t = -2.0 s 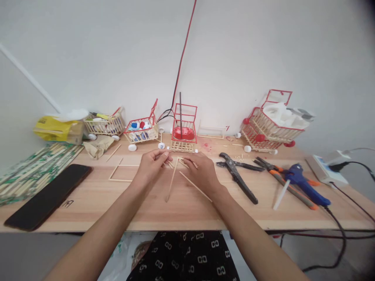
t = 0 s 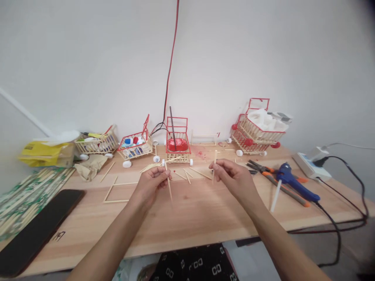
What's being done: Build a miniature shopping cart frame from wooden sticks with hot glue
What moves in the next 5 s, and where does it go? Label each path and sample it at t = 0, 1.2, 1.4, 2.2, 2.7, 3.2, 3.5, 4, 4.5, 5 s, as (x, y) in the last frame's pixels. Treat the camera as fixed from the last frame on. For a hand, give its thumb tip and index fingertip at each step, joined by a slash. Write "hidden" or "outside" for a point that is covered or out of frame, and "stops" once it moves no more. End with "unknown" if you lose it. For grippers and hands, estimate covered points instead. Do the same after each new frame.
L-shaped wooden stick frame: (169, 182) (181, 177) (182, 177) (183, 182) (183, 183) (183, 185) (181, 183) (182, 186) (182, 188) (177, 179)
long wooden stick: (214, 168) (202, 189) hidden hidden hidden hidden hidden (202, 189) stops
blue hot glue gun: (289, 178) (289, 178) (289, 178) (289, 178) (289, 178) (289, 178) (289, 178) (287, 177) (314, 173) (233, 171)
left hand: (172, 172)/(170, 175) (181, 170)/(178, 172) (182, 170)/(179, 173) (177, 166)/(179, 167) (177, 165)/(179, 168) (180, 168)/(179, 172) (179, 167)/(179, 171) (181, 169)/(180, 172) (180, 169)/(180, 172) (177, 165)/(177, 169)
right hand: (213, 166)/(211, 171) (196, 180)/(198, 183) (189, 184)/(189, 188) (188, 193)/(187, 199) (188, 194)/(188, 201) (189, 196)/(187, 203) (194, 193)/(190, 197) (288, 183)/(294, 179) (300, 176)/(305, 181) (229, 178)/(220, 183)

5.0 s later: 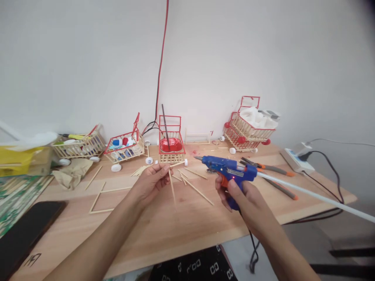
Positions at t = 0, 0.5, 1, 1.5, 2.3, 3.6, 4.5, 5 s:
blue hot glue gun: (230, 172) (223, 173) stops
right hand: (227, 179)/(217, 184) (220, 182)/(216, 191) (218, 182)/(218, 194) (217, 182)/(216, 192) (217, 181)/(216, 190) (216, 182)/(219, 192) stops

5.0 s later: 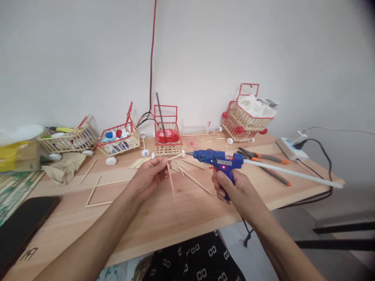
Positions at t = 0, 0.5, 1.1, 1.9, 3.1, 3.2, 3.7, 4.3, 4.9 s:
L-shaped wooden stick frame: (171, 177) (171, 177) (170, 177) (169, 175) (167, 172) (167, 171) (163, 170) (168, 171) (169, 172)
long wooden stick: (196, 181) (196, 181) (196, 181) (196, 181) (196, 181) (194, 179) (193, 165) (189, 173) (189, 174)
blue hot glue gun: (220, 162) (220, 162) (219, 162) (227, 162) (277, 162) stops
left hand: (170, 161)/(170, 164) (169, 161)/(170, 164) (170, 161)/(170, 164) (167, 158)/(167, 161) (166, 155)/(165, 158) (165, 156)/(163, 157) (161, 153)/(160, 156) (166, 156)/(166, 158) (166, 157)/(167, 159)
right hand: (215, 171)/(219, 181) (214, 172)/(220, 185) (214, 171)/(219, 184) (221, 171)/(219, 176) (215, 170)/(214, 168) (192, 177)/(195, 175) (189, 156)/(190, 159) (181, 158)/(183, 165) (182, 158)/(184, 165)

